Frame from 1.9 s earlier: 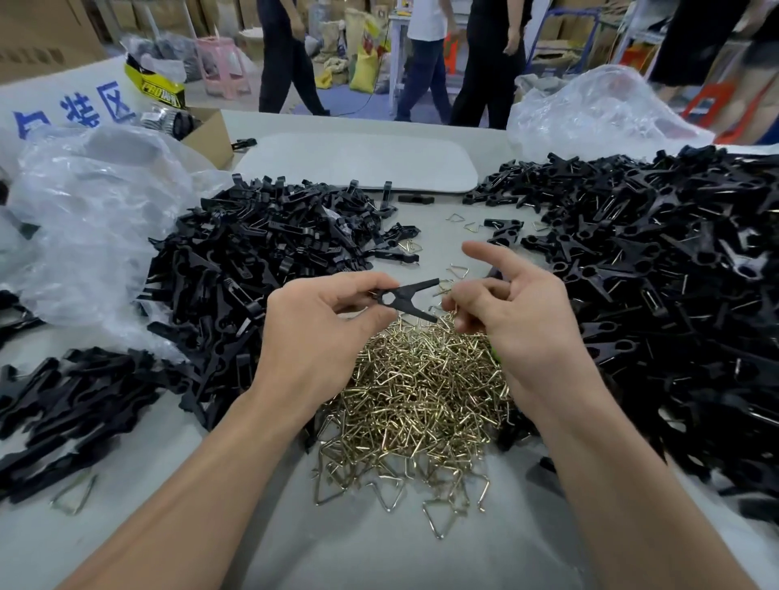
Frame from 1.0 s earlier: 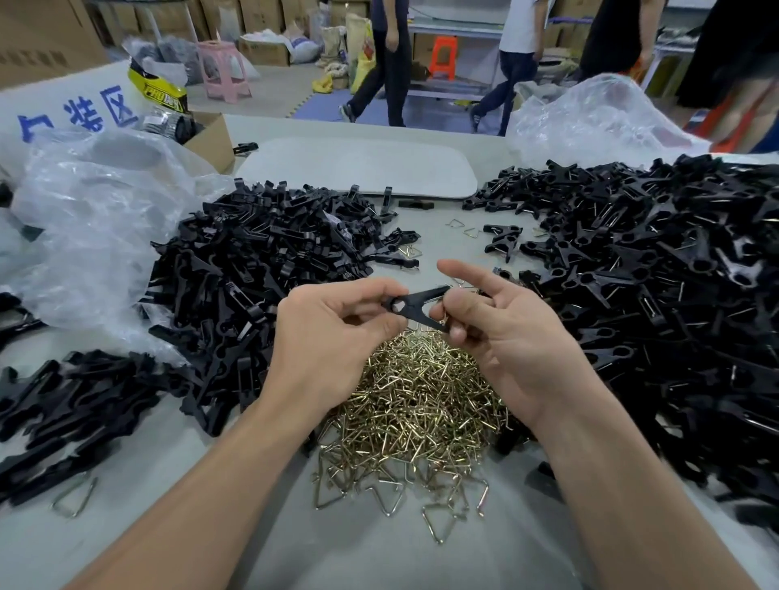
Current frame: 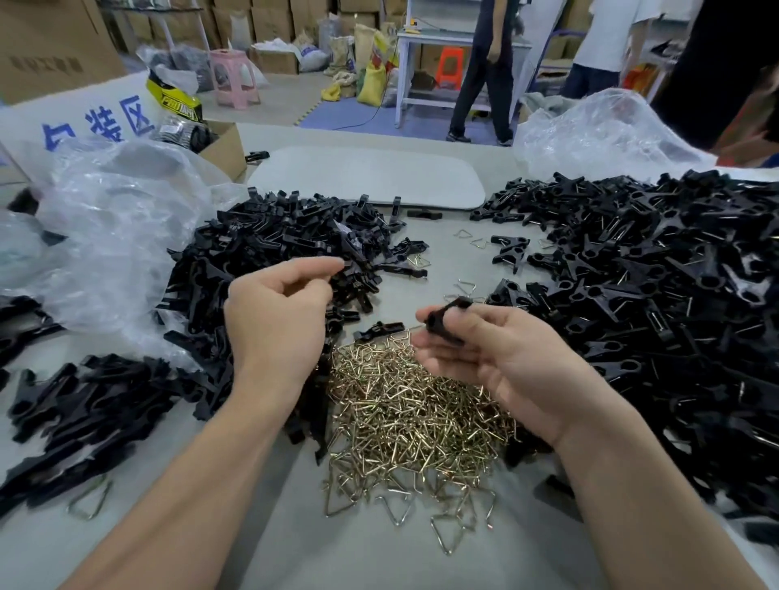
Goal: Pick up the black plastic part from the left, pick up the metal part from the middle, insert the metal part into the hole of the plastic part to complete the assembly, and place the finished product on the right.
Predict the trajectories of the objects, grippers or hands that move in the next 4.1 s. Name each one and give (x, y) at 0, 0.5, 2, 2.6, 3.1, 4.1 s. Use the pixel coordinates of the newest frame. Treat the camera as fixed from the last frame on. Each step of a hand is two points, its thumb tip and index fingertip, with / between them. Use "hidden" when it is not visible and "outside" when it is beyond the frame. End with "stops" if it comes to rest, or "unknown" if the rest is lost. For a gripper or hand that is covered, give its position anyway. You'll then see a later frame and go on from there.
black plastic clamp half: hidden (346, 317) (398, 306) (395, 301) (408, 292) (420, 339)
black plastic clamp half: (380, 331) (376, 332) (423, 301) (425, 302) (425, 293) (429, 342)
left hand: (321, 284)/(340, 253) (352, 318)/(352, 293) (411, 315)/(416, 282) (394, 312)/(396, 275) (402, 305)/(411, 269) (406, 346)/(450, 301)
right hand: (449, 319)/(421, 323) (395, 317)/(372, 301) (423, 318)/(402, 318) (420, 318)/(406, 316) (410, 310)/(392, 304) (429, 343)/(431, 366)

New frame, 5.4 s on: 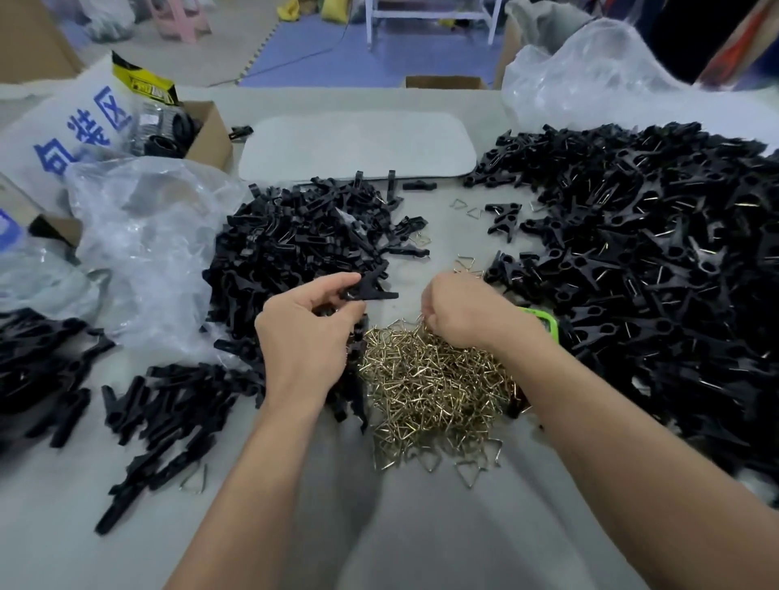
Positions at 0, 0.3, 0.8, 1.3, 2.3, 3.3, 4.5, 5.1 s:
black plastic clamp half: (369, 288) (392, 298) (429, 301) (428, 309) (411, 323) (436, 328) hidden hidden
black plastic clamp half: (377, 296) (402, 308) (439, 309) (436, 319) (419, 334) (443, 343) hidden hidden
brass wire spring: hidden (449, 308) (483, 291) (458, 305) (431, 322) hidden hidden hidden
left hand: (368, 297)/(363, 269) (387, 310)/(389, 282) (421, 310)/(429, 280) (418, 320)/(419, 286) (405, 335)/(401, 299) (424, 343)/(424, 305) (355, 328)/(363, 303) (349, 317)/(355, 304)
right hand: (440, 316)/(437, 326) (460, 300)/(460, 318) (493, 295)/(491, 299) (458, 313)/(462, 302) (435, 327)/(439, 323) (455, 329)/(411, 337) (529, 206)/(477, 207) (395, 286)/(378, 275)

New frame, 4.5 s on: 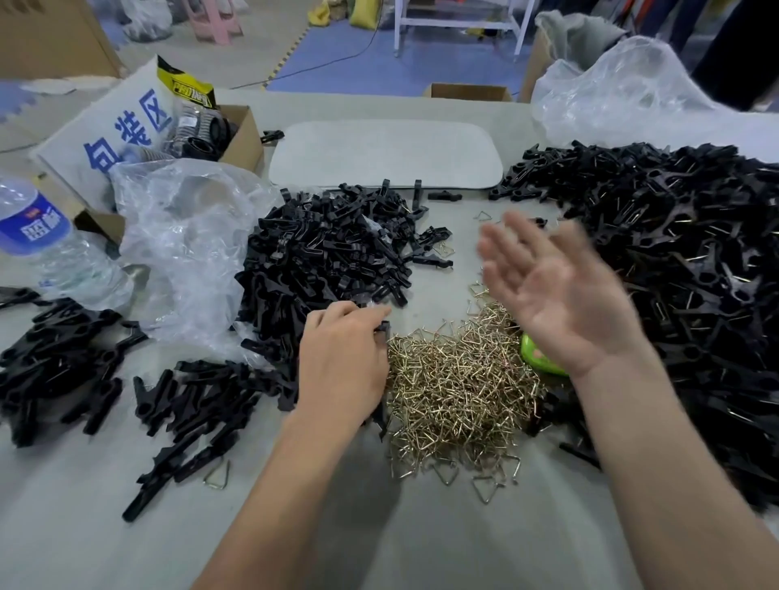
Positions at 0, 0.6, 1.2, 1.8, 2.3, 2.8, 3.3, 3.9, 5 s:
black plastic clamp half: (382, 327) (369, 327) (414, 323) (438, 335) (476, 333) (427, 308) (409, 316) (409, 319) (454, 337)
black plastic clamp half: hidden (408, 280) (448, 307) (447, 340) (491, 342) (435, 320) (417, 327) (417, 331) (461, 351)
brass wire spring: hidden hidden hidden hidden hidden hidden (459, 326) (454, 326) (470, 341)
left hand: (377, 330)/(386, 305) (371, 318)/(378, 306) (407, 313)/(411, 291) (439, 341)/(448, 305) (462, 335)/(476, 312) (420, 320)/(426, 292) (405, 328)/(404, 300) (406, 332)/(409, 301) (440, 351)/(456, 314)
right hand: (560, 222)/(506, 218) (417, 291)/(401, 279) (428, 329)/(425, 317) (440, 344)/(435, 352) (456, 339)/(460, 353) (489, 327)/(481, 313) (471, 320)/(468, 322) (465, 314)/(465, 305) (470, 350)/(468, 315)

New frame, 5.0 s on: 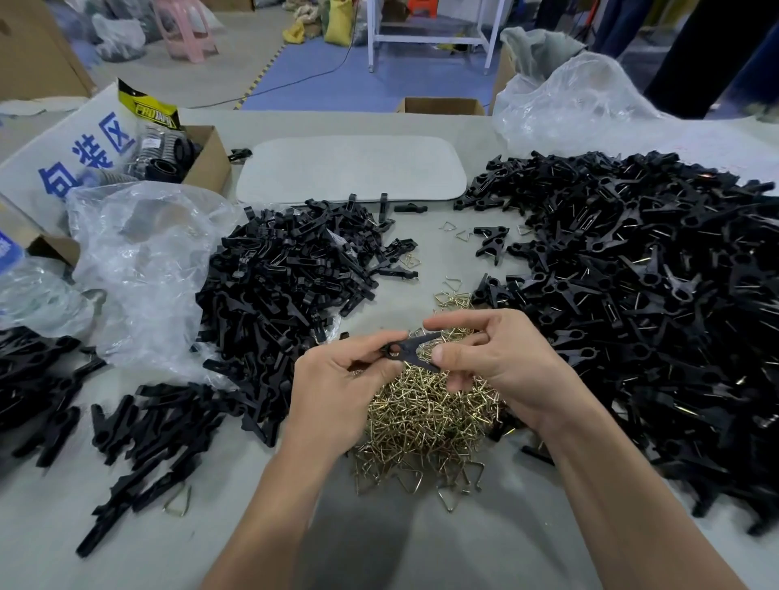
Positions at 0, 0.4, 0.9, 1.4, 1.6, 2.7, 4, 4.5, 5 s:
black plastic clamp half: (411, 348) (416, 353) (425, 353) (437, 348) (453, 342) hidden hidden hidden hidden
black plastic clamp half: (419, 361) (423, 365) (431, 366) (440, 358) (451, 352) hidden hidden hidden hidden
black plastic clamp half: hidden hidden hidden hidden hidden (336, 348) (344, 331) (378, 341) (379, 340)
black plastic clamp half: hidden hidden hidden hidden hidden (349, 344) (443, 313) (395, 335) (402, 334)
left hand: (401, 362)/(409, 325) (405, 367)/(418, 325) (420, 366)/(425, 327) (426, 361)/(415, 304) (368, 331)/(353, 297) (320, 361)/(341, 334) (338, 341)/(349, 320) (382, 351)/(386, 310) (382, 342)/(385, 326)
right hand: (427, 360)/(426, 326) (432, 360)/(427, 328) (438, 358)/(411, 330) (441, 345)/(412, 340) (450, 340)/(436, 332) (361, 354)/(339, 350) (438, 346)/(430, 312) (384, 354)/(372, 341) (391, 347)/(381, 343)

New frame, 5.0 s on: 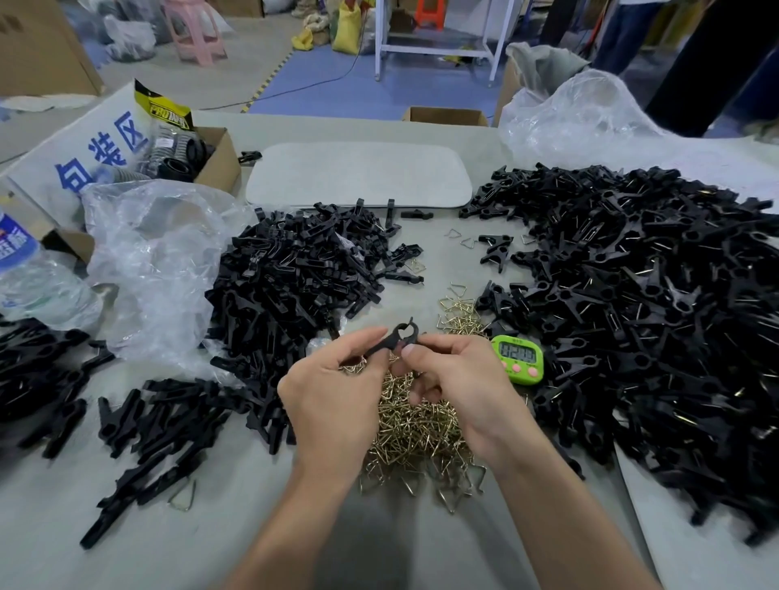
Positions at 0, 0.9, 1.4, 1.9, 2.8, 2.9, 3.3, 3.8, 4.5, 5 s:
black plastic clamp half: (388, 341) (415, 342) (410, 358) (378, 342) (395, 346) (399, 336) (400, 320) (426, 330) (425, 333) (431, 342)
black plastic clamp half: (410, 336) (425, 339) (423, 365) (383, 349) (400, 353) (404, 343) (409, 329) (431, 341) (433, 344) (437, 353)
brass wire spring: hidden hidden hidden (420, 340) (437, 312) (435, 313) (447, 324) (436, 331) (440, 336) (443, 342)
left hand: (390, 344)/(396, 327) (410, 361)/(409, 330) (413, 346)/(419, 339) (360, 336)/(367, 323) (386, 329)/(380, 316) (395, 320)/(385, 307) (402, 321)/(389, 298) (419, 348)/(416, 312) (424, 352)/(420, 319) (427, 360)/(425, 328)
right hand: (398, 349)/(389, 344) (413, 345)/(405, 361) (397, 366)/(413, 366) (425, 332)/(422, 333) (437, 316)/(442, 319) (437, 323)/(439, 313) (444, 323)/(449, 319) (438, 330)/(444, 330) (444, 331)/(445, 312) (444, 342)/(447, 305)

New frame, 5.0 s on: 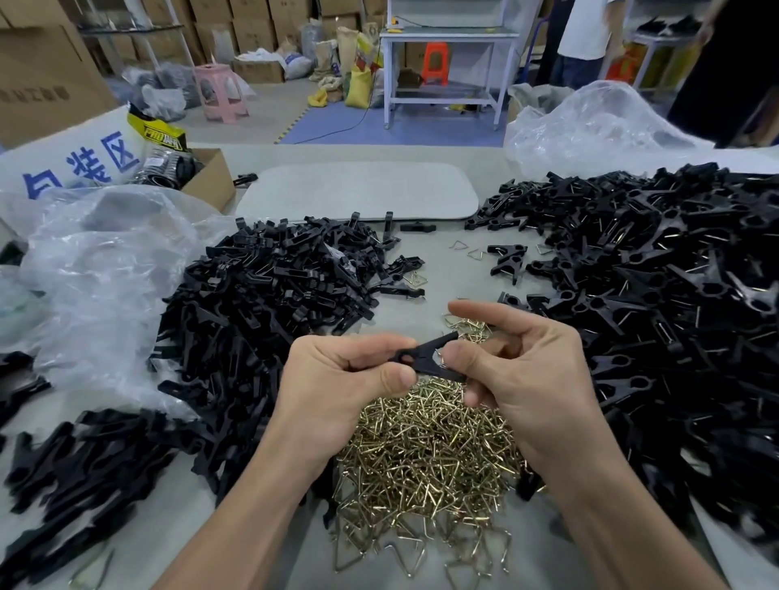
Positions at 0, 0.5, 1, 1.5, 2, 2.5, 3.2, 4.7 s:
black plastic clamp half: (425, 355) (423, 347) (433, 369) (516, 293) hidden hidden hidden hidden
black plastic clamp half: (433, 370) (431, 363) (435, 374) (519, 299) hidden hidden hidden hidden
black plastic clamp half: hidden hidden hidden hidden (307, 326) (340, 334) (397, 348) (395, 361)
black plastic clamp half: hidden (398, 292) (398, 292) (398, 292) (391, 288) (414, 319) (430, 335) (406, 366)
left hand: (420, 380)/(418, 338) (418, 358)/(419, 325) (380, 343)/(378, 301) (296, 334)/(311, 303) (320, 358)/(327, 329) (285, 324)/(286, 289) (397, 368)/(404, 323) (394, 369)/(412, 327)
right hand: (442, 355)/(446, 309) (471, 363)/(409, 340) (431, 355)/(399, 353) (545, 251)/(478, 275) (413, 306)/(397, 275) (411, 331)/(409, 324) (413, 341)/(403, 325) (403, 362)/(397, 370)

